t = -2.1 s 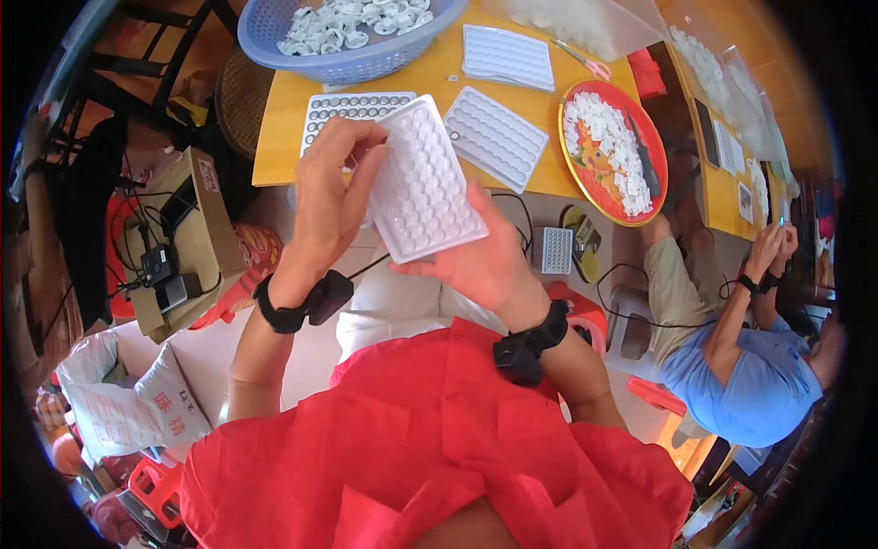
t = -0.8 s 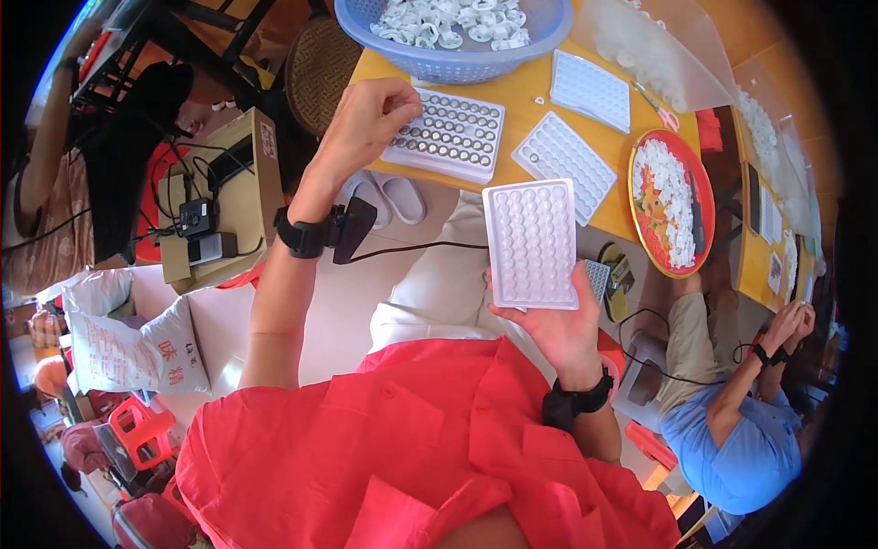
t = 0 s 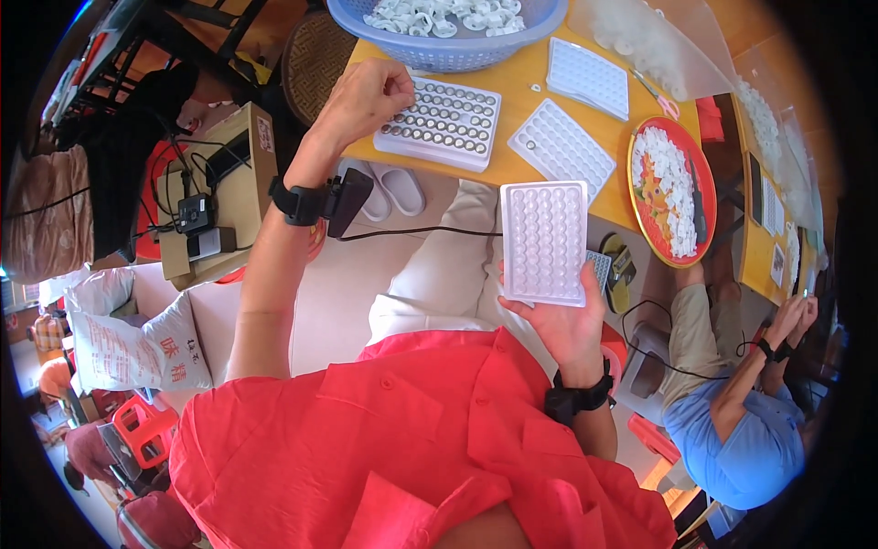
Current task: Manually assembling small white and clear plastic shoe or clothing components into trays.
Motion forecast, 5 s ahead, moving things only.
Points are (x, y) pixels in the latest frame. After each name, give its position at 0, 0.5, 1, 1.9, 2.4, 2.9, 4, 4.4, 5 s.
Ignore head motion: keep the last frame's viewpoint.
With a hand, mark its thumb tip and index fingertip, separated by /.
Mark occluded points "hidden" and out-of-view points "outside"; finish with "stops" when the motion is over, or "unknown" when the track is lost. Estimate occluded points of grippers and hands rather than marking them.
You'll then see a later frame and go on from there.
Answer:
white plastic cell tray with green sticker: (545, 243) (481, 255) (461, 263) (477, 277) (544, 240) (546, 231) (548, 230) (548, 228) (540, 239)
empty white plastic cell tray: (562, 151) (562, 151) (564, 141) (564, 151) (565, 154) (584, 129) (604, 74) (591, 77) (593, 74)
silver button cell: (530, 143) (530, 143) (530, 147) (538, 147) (535, 148) (543, 116) (514, 150) stops
left hand: (406, 101)/(404, 98) (448, 247)/(456, 209) (443, 257)/(447, 248) (465, 269)/(467, 266) (531, 232)/(539, 181) (530, 219)/(529, 164) (536, 223)/(534, 164) (534, 219)/(533, 160) (528, 235)/(540, 187)
right hand: (595, 260)/(540, 238) (550, 282)/(484, 260) (530, 165)/(535, 147) (558, 163)/(577, 113) (560, 155)/(579, 113) (584, 120)/(583, 95) (606, 51)/(586, 31) (582, 95)/(570, 41) (561, 104)/(556, 75)

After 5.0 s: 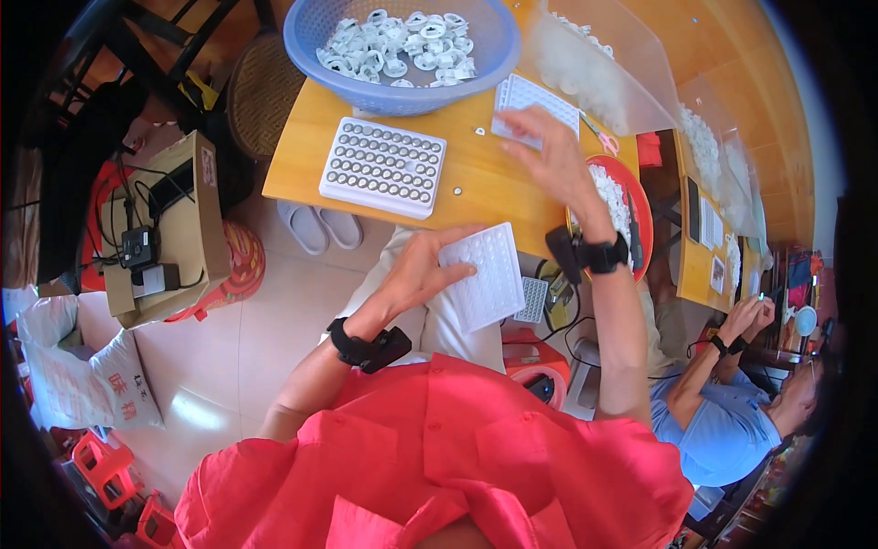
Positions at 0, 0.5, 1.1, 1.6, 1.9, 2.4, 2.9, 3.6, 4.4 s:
white plastic cell tray with green sticker: (483, 277) (430, 315) (422, 313) (410, 308) (404, 301) (399, 295) (388, 262) (388, 233) (382, 141)
silver button cell: (457, 191) (461, 186) (441, 176) hidden hidden hidden hidden hidden hidden
left hand: (470, 273)/(482, 227) (416, 311)/(427, 269) (409, 308)/(416, 265) (394, 303)/(402, 260) (389, 298)/(393, 256) (384, 293)/(385, 247) (357, 259)/(350, 217) (330, 234)/(333, 193) (335, 129)/(334, 121)
right hand: (507, 147)/(504, 117) (468, 194)/(466, 181) (447, 182)/(450, 171) (428, 161)/(425, 156) (431, 172)/(419, 167) (433, 167)/(428, 159) (447, 260)/(440, 233) (441, 279)/(459, 232) (428, 154)/(439, 144)

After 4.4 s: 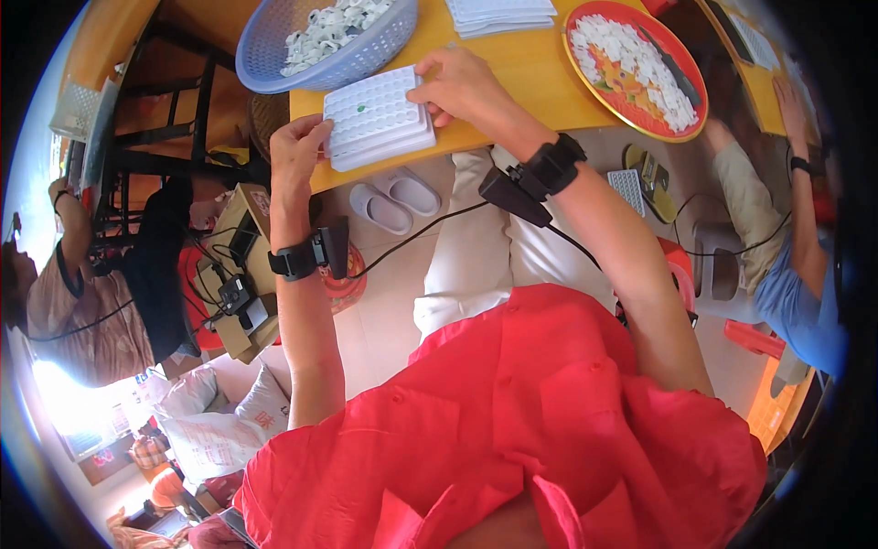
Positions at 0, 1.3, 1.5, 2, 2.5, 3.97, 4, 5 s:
white plastic cell tray with green sticker: (372, 107) (366, 109) (366, 110) (364, 106) (360, 101) (484, 105) (486, 106) (529, 143)
white plastic button cell tray: (377, 121) (367, 123) (368, 124) (367, 121) (365, 114) (497, 114) (499, 115) (538, 150)
left hand: (329, 122)/(330, 116) (314, 122)/(316, 120) (314, 121)/(317, 119) (317, 122)/(319, 120) (306, 117)/(310, 116) (443, 103)/(448, 84) (444, 105)/(448, 86) (497, 136)/(482, 104)
right hand: (409, 94)/(420, 81) (388, 78)/(397, 78) (388, 79)/(397, 78) (385, 72)/(392, 79) (385, 75)/(386, 79) (545, 90)/(521, 67) (547, 91)/(523, 68) (550, 143)/(526, 133)

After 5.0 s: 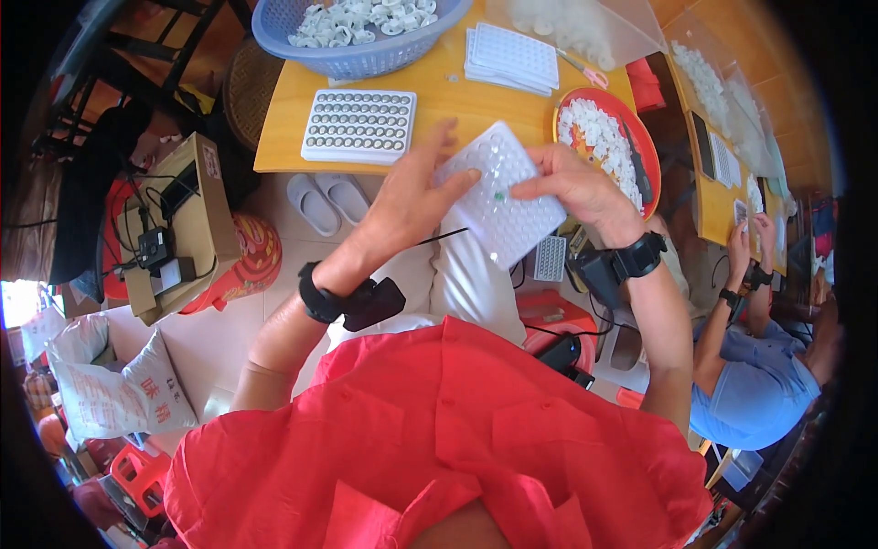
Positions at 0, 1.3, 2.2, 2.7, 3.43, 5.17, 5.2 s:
white plastic cell tray with green sticker: (499, 195) (486, 135) (494, 130) stops
white plastic button cell tray: (498, 200) (485, 128) (525, 177) (487, 229) (515, 44) (512, 62) (512, 62)
left hand: (469, 178)/(465, 143) (453, 187)/(458, 171) (469, 165)/(469, 137) (465, 225)/(467, 219) (441, 239)/(450, 234) unknown
right hand: (513, 199)/(493, 182) (494, 165)/(481, 107) (558, 156)/(515, 162) (489, 281)/(489, 210) (527, 69)/(519, 21) unknown

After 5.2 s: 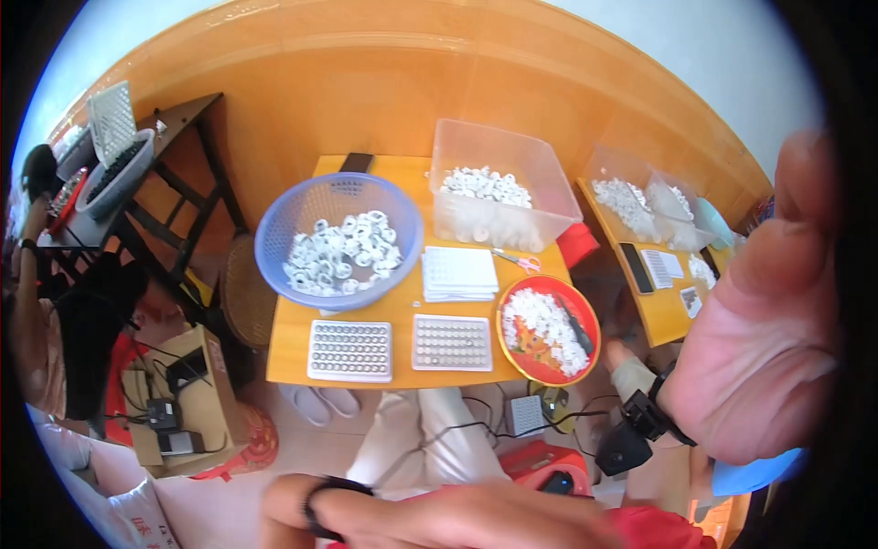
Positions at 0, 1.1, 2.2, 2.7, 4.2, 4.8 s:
round white plastic housing: hidden hidden hidden hidden (364, 227) (437, 447)
left hand: outside outside (258, 506)/(321, 486) (281, 498)/(319, 475) (295, 443)/(334, 429) (426, 449)/(436, 431)
right hand: (772, 246)/(743, 87) (653, 250)/(655, 101) (596, 152)/(629, 26) (368, 229)/(364, 219) (365, 228)/(367, 228) (450, 441)/(451, 438)

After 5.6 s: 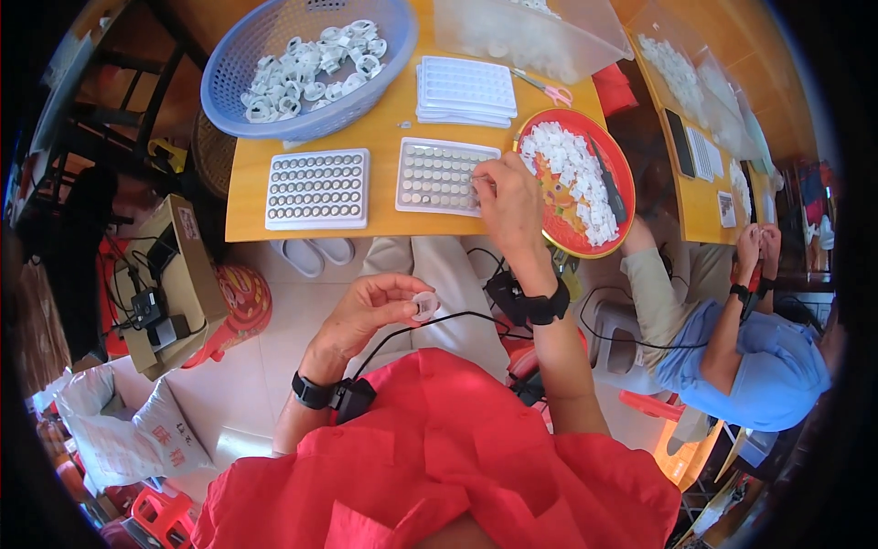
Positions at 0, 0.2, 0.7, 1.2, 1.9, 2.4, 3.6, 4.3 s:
round white plastic housing: (424, 305) (418, 304) (411, 306) (408, 299) (419, 273) (423, 280) (390, 278) (392, 276)
silver button cell: hidden hidden hidden (495, 169) (429, 271) (424, 283) (392, 279) (394, 277)
left hand: (416, 310)/(425, 292) (410, 306)/(422, 291) (402, 308)/(414, 293) (396, 298)/(412, 286) (402, 270)/(418, 256) (414, 281)/(423, 267) (375, 277)/(387, 263) (376, 274)/(390, 261)
right hand: (482, 181)/(483, 175) (481, 182)/(482, 177) (479, 180)/(485, 173) (498, 172)/(501, 173) (439, 271)/(437, 262) (439, 284)/(434, 273) (434, 197)/(437, 191) (445, 202)/(448, 192)

